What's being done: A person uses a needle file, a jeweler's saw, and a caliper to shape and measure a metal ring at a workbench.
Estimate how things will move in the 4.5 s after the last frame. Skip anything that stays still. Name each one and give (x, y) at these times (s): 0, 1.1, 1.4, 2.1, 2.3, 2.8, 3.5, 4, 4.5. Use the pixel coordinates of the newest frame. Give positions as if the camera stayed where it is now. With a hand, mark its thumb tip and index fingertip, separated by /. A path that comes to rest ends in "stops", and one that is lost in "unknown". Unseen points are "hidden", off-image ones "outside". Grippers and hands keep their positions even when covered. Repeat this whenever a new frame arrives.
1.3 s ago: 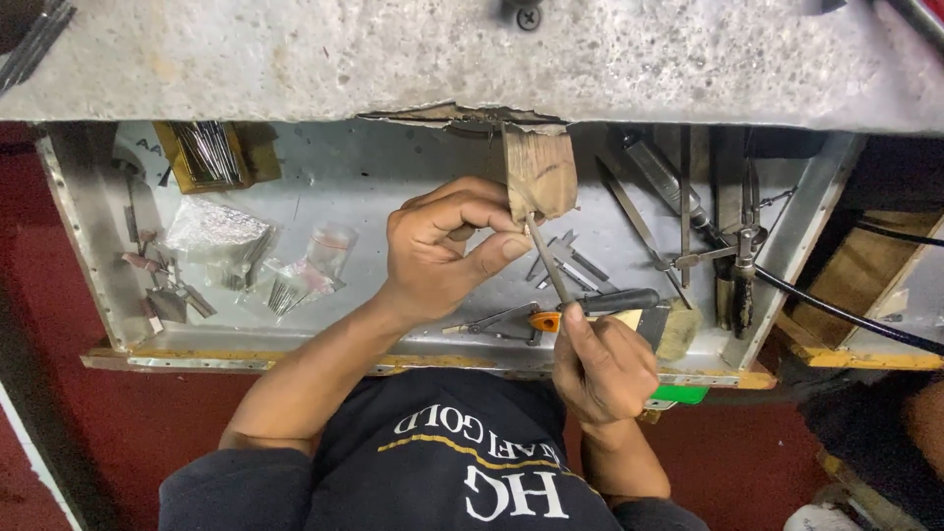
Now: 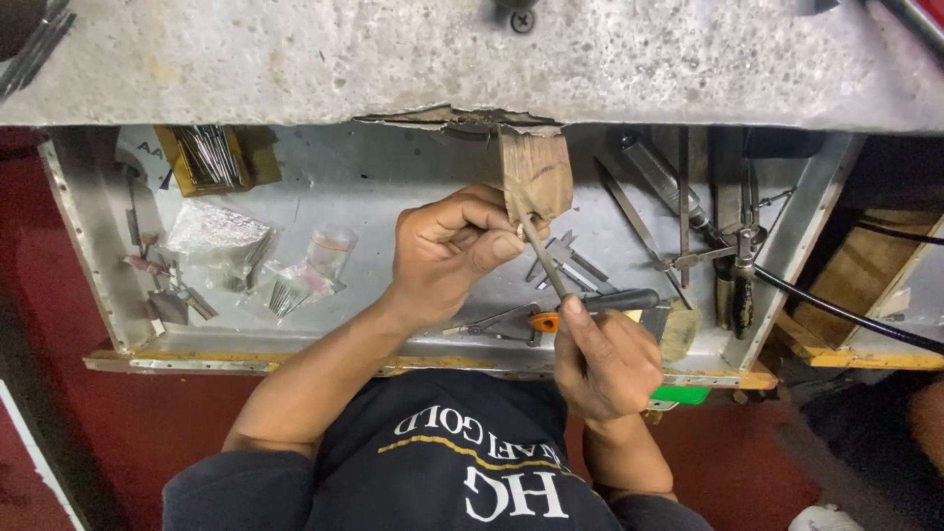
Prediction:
steel needle file: (541, 254) (513, 236) (530, 259) (513, 247) (532, 264) (525, 255) (511, 251) (520, 252) (527, 258)
right hand: (576, 310)/(563, 299) (557, 302)/(544, 287) (567, 319)/(552, 304) (560, 304)/(549, 294) (576, 324)/(563, 303) (575, 316)/(556, 298) (561, 312)/(546, 298) (575, 319)/(555, 303) (582, 321)/(564, 300)

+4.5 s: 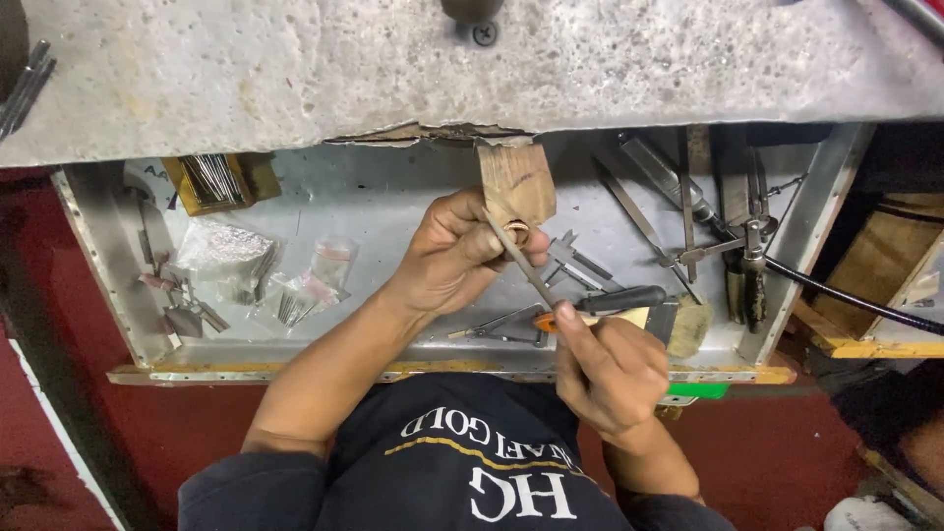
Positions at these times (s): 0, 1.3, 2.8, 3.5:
steel needle file: (521, 261) (519, 257) (495, 228) (516, 255)
right hand: (579, 323)/(558, 303) (577, 319)/(555, 300) (559, 297)/(536, 281) (571, 315)/(552, 300)

